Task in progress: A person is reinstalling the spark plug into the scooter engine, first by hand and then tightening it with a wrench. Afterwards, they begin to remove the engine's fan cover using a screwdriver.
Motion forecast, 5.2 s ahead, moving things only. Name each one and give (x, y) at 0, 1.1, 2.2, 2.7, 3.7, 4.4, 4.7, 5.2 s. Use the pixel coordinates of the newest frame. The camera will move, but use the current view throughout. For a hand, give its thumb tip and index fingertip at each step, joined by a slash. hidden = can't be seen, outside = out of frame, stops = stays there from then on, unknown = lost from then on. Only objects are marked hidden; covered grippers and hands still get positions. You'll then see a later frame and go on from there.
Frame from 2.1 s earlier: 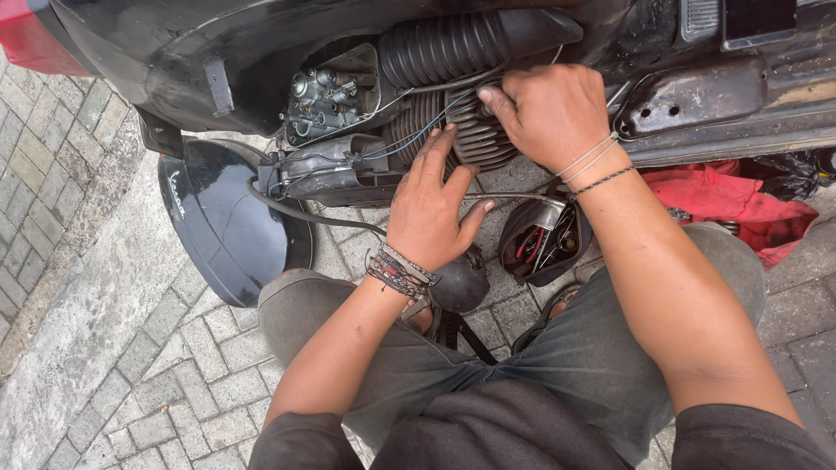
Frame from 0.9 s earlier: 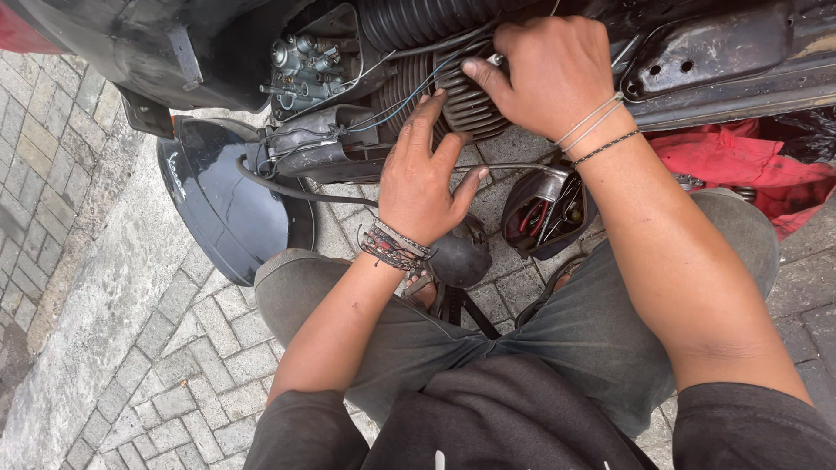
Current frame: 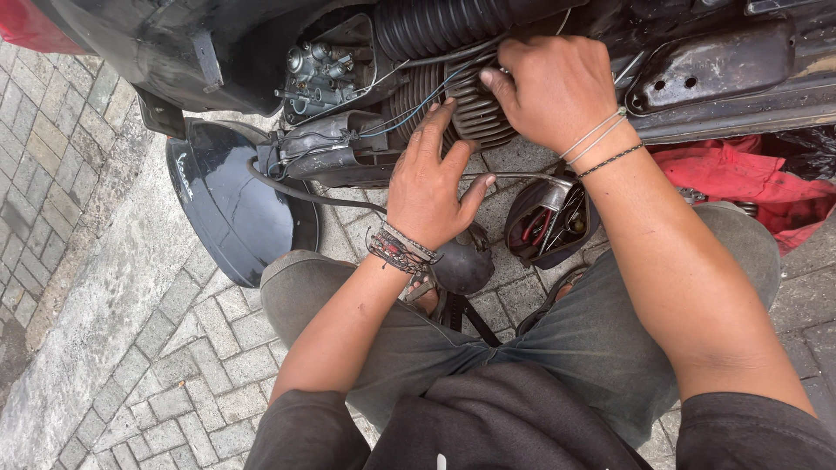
right hand: (482, 74)/(521, 74) (478, 73)/(523, 78) (477, 78)/(522, 75) (499, 85)/(518, 65) (494, 81)/(515, 68) stops

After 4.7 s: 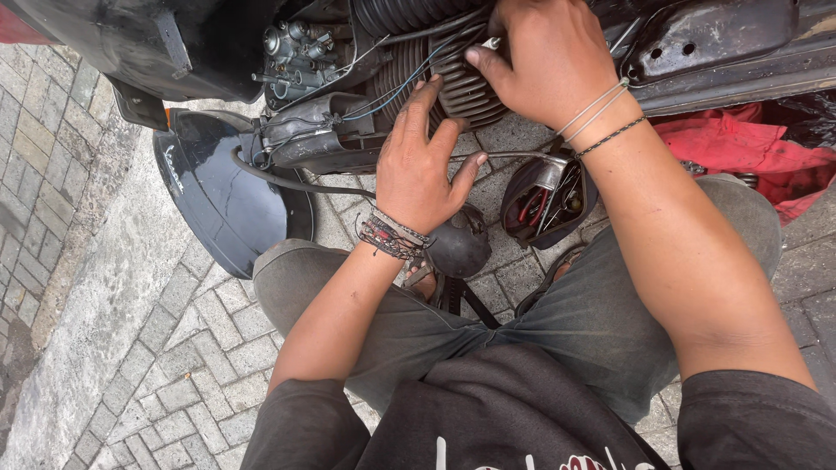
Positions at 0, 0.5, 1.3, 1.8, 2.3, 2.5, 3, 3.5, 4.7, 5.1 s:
spark plug with white insulator: (491, 44) (493, 42) (492, 42) (491, 39) (491, 35) (502, 37) (599, 68) (568, 168) (556, 107) (549, 98)
left hand: (484, 152)/(462, 128) (485, 150)/(463, 126) (484, 149)/(462, 126) (482, 150)/(458, 128) (481, 146)/(453, 128) (479, 147)/(451, 128) (500, 152)/(486, 116) (553, 165)/(556, 149) (535, 111)/(537, 112) (511, 104)/(524, 98)

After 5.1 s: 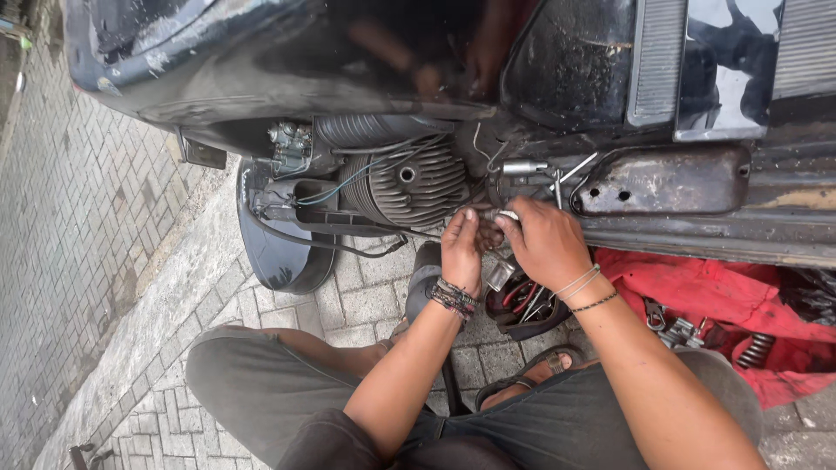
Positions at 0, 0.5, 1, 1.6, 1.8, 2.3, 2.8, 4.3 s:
spark plug with white insulator: (500, 215) (504, 219) (500, 229) (498, 218) (507, 201) (509, 194) (506, 202) (506, 202)
left hand: (471, 213)/(486, 209) (481, 216)/(491, 214) (473, 216)/(487, 222) (466, 207)/(487, 219) (457, 208)/(482, 208) (488, 236)/(504, 237) (548, 222)/(565, 226) outside
right hand: (502, 222)/(507, 215) (515, 228)/(513, 216) (510, 236)/(520, 235) (514, 220)/(523, 227) (516, 207)/(527, 214) (510, 201)/(519, 191) (611, 205)/(621, 181) unknown

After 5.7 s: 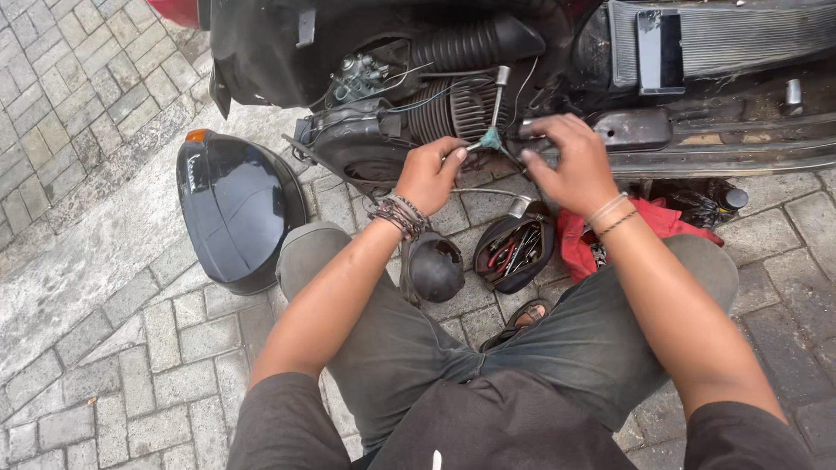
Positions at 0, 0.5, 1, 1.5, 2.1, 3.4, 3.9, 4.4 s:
Y-shaped socket wrench with green hub: (491, 138) (549, 108) (548, 77) (538, 76) (541, 80) (544, 102) (545, 101) (559, 113)
left hand: (464, 147)/(470, 142) (487, 141)/(486, 120) (488, 123)/(492, 116) (476, 129)/(491, 123) (483, 123)/(494, 119) (486, 126)/(482, 114) (486, 127)/(481, 112) (445, 133)/(446, 124)
right hand: (527, 155)/(525, 133) (536, 96)/(553, 101) (540, 84)/(550, 87) (536, 90)/(534, 81) (535, 90)/(537, 83) (536, 112)/(534, 107) (533, 113)/(535, 101) (555, 109)/(572, 121)

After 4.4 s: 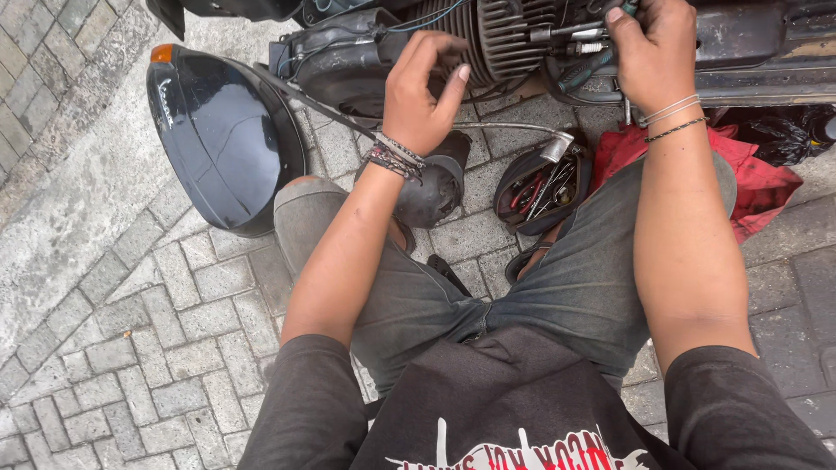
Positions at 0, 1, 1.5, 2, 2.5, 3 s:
Y-shaped socket wrench with green hub: (623, 21) (537, 95) (508, 85) (522, 96) (514, 106) (516, 84)
left hand: (463, 64)/(464, 48) (403, 26)/(416, 25) (424, 71)/(439, 54) (457, 113)/(463, 101) (461, 134)/(470, 116) (455, 111)/(458, 109)
right hand: (614, 11)/(637, 30) (520, 101)/(516, 84) (507, 94)/(499, 77) (505, 104)/(503, 100) (498, 110)/(497, 109) (506, 104)/(511, 79)

